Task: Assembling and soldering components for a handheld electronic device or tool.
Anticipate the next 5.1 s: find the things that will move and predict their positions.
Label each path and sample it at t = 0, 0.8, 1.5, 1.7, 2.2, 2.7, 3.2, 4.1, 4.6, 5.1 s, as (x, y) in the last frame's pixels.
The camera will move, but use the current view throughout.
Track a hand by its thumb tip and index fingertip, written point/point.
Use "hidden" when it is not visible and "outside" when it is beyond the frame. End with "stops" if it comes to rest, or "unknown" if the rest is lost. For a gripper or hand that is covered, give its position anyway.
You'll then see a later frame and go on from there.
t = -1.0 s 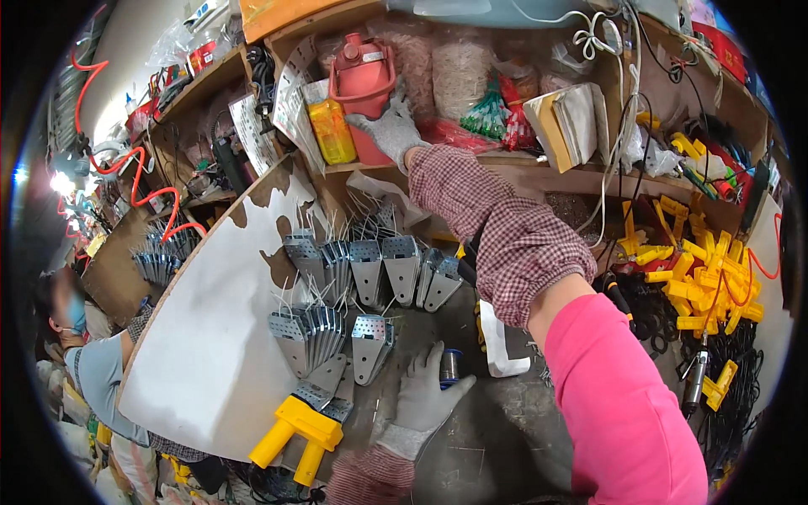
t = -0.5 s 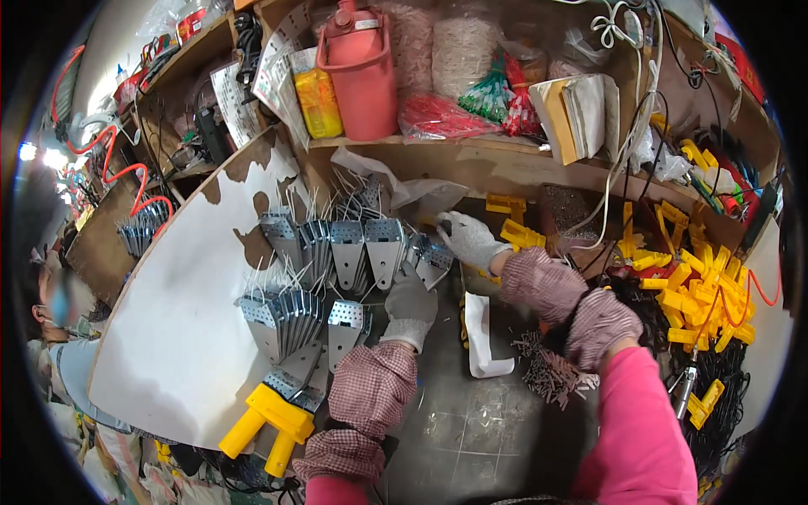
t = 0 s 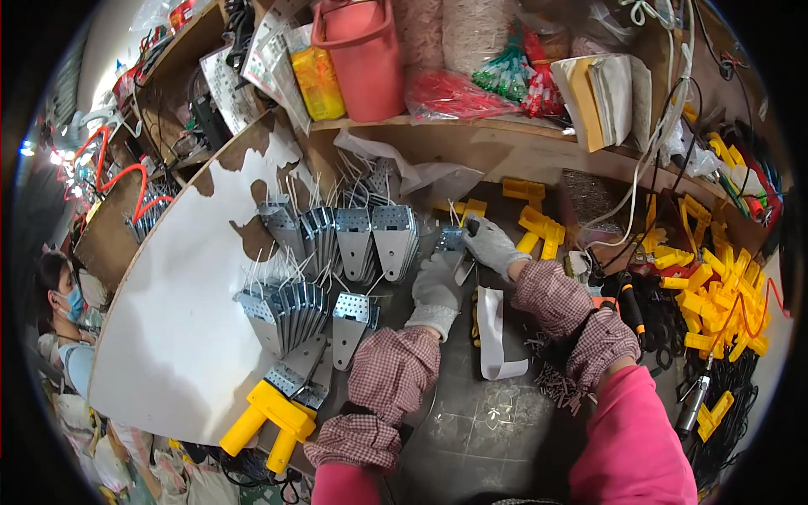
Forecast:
blue solder wire spool: (418, 412) (418, 412) (510, 291) (562, 286) (548, 273) stops
bunch of wired metal plates: (452, 251) (334, 327) (357, 342) stops
perforated metal heating plate with wires: hidden hidden hidden (371, 322) (568, 459) (614, 449) (614, 449) (605, 457) (614, 457) (614, 457)
black plastic ring: hidden hidden hidden hidden (696, 388) (605, 488) (539, 471) (567, 469) (605, 468) (605, 468)
yellow plastic handle housing: (713, 415) (713, 415) (713, 415) (713, 415) (713, 415) (713, 415) (713, 415) (705, 421) (698, 420) outside
left hand: (470, 286)/(437, 262) (330, 357)/(325, 357) (312, 305)/(311, 292) (329, 311)/(333, 283) (544, 468)/(559, 436) (552, 490)/(582, 448) (519, 486)/(528, 437) (542, 486)/(564, 433) (520, 477)/(547, 439) outside/(619, 494)
right hand: (463, 233)/(466, 224) (344, 324)/(349, 292) (485, 283)/(494, 251) (538, 283)/(547, 259) (683, 382)/(683, 372) (584, 485)/(590, 466) (549, 471)/(546, 454) (714, 428)/(718, 413) (691, 451)/(703, 429) outside

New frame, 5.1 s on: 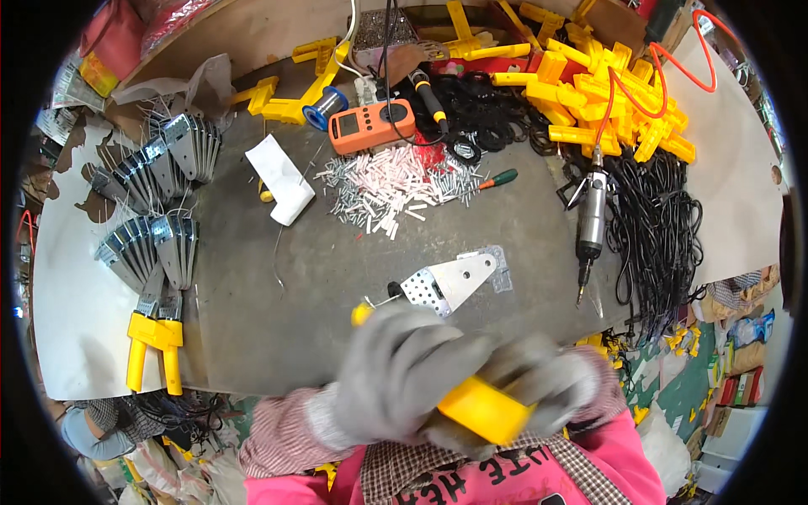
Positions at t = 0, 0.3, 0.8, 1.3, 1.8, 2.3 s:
black plastic ring: (396, 293) (404, 305) (401, 317) stops
yellow plastic handle housing: (470, 399) (384, 317) (377, 324) stops
left hand: (445, 393)/(439, 337) (379, 298)/(359, 277) (418, 180)/(433, 157) (420, 173)/(429, 156) (401, 275)/(413, 215) (402, 364)/(389, 286)
right hand: (533, 396)/(521, 359) (471, 330)/(462, 263) (472, 147)/(453, 127) (468, 149)/(453, 133) (473, 181)/(470, 171) (465, 175)/(466, 152)

